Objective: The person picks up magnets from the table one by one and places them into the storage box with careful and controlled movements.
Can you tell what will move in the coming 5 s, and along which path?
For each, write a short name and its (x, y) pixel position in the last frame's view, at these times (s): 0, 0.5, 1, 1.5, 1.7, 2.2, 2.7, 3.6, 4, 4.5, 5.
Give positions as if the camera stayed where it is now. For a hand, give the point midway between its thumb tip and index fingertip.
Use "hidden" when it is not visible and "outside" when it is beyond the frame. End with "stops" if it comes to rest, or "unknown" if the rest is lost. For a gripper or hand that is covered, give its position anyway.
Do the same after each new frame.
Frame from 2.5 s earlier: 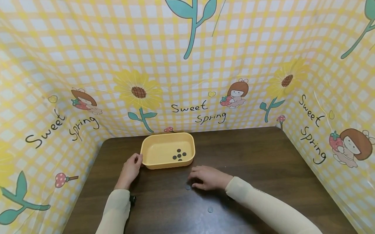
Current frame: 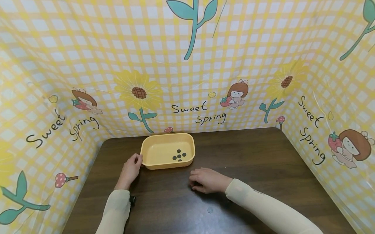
small dark round magnet: (191, 188) (191, 186) (190, 180) (189, 172) (189, 170) (187, 164) (185, 158) (182, 155) (182, 155) stops
right hand: (187, 186) (186, 184) (186, 178) (184, 171) (183, 168) (182, 162) (180, 156) stops

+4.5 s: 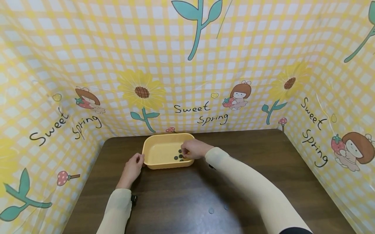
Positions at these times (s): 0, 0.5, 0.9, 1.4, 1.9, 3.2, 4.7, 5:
right hand: (179, 155) (180, 155) (180, 155) (179, 154) (177, 153) (192, 163) (203, 196) (203, 202)

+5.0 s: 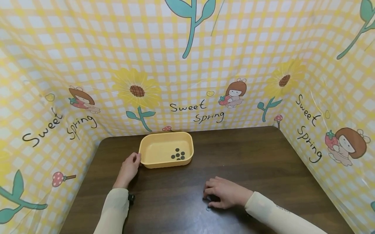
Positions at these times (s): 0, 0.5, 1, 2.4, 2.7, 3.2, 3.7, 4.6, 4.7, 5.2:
small dark round magnet: (208, 208) (208, 208) (208, 208) (207, 207) (206, 205) (203, 190) (201, 177) (190, 162) (188, 161) (182, 157)
right hand: (200, 200) (200, 207) (200, 206) (202, 204) (200, 202) (197, 186) (194, 175) (185, 161) (183, 161) (177, 156)

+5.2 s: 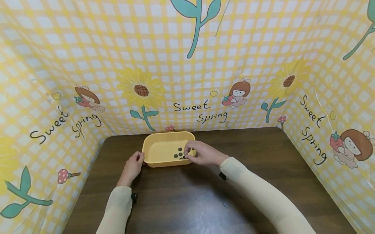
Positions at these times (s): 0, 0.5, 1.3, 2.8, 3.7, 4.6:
small dark round magnet: (185, 156) (181, 152) (175, 149) stops
right hand: (180, 155) (176, 152) (170, 148) stops

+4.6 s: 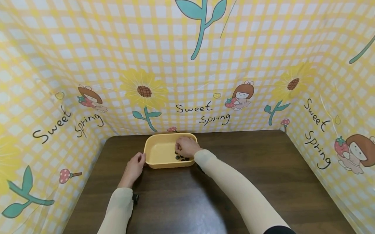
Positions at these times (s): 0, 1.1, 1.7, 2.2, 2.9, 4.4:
right hand: (171, 149) (172, 147) (180, 152) (191, 160) (204, 174) (221, 204)

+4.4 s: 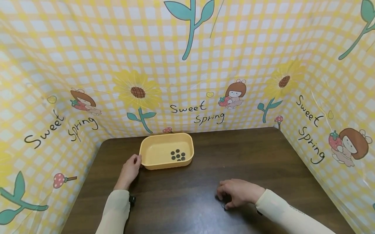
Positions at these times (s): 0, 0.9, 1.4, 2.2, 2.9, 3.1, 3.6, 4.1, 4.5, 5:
small dark round magnet: (224, 206) (223, 205) (221, 205) (207, 188) (197, 167) (194, 163) (188, 155) (182, 150) (179, 148) (178, 147)
right hand: (217, 203) (218, 202) (216, 201) (200, 186) (192, 166) (189, 162) (182, 154) (176, 149) (174, 147) (173, 147)

